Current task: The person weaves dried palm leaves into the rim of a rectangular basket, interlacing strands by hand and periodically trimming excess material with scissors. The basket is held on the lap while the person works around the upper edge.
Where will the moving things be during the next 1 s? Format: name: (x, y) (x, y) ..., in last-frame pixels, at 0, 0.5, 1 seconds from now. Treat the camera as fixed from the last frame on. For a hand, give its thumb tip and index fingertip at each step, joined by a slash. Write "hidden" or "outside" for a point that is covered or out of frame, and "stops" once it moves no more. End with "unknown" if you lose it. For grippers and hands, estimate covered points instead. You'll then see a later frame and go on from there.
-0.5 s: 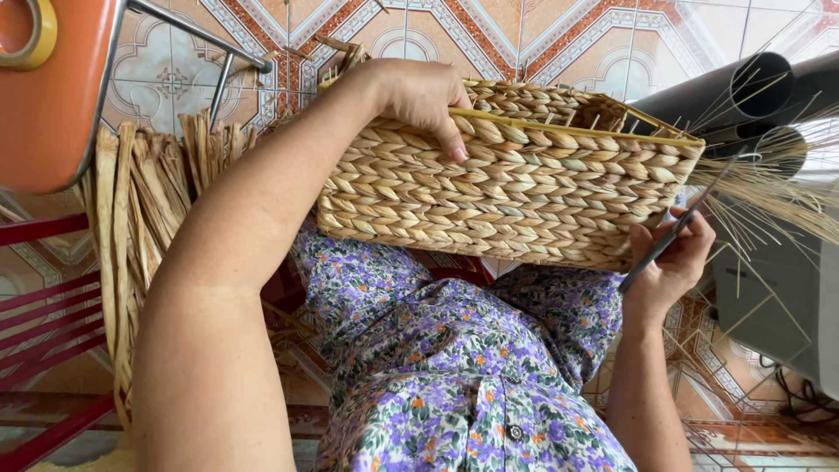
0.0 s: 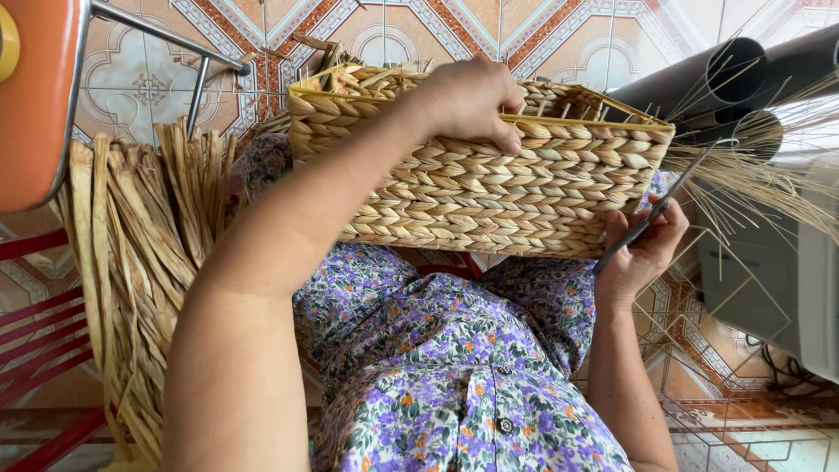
rectangular woven basket: (475, 168) (478, 164) (473, 130)
dark-handled scissors: (652, 214) (672, 197) (644, 220)
left hand: (532, 156)/(521, 122) (339, 14)/outside (323, 122)/(318, 102)
right hand: (614, 198)/(658, 187) (641, 174)/(682, 161) (631, 200)/(627, 198)

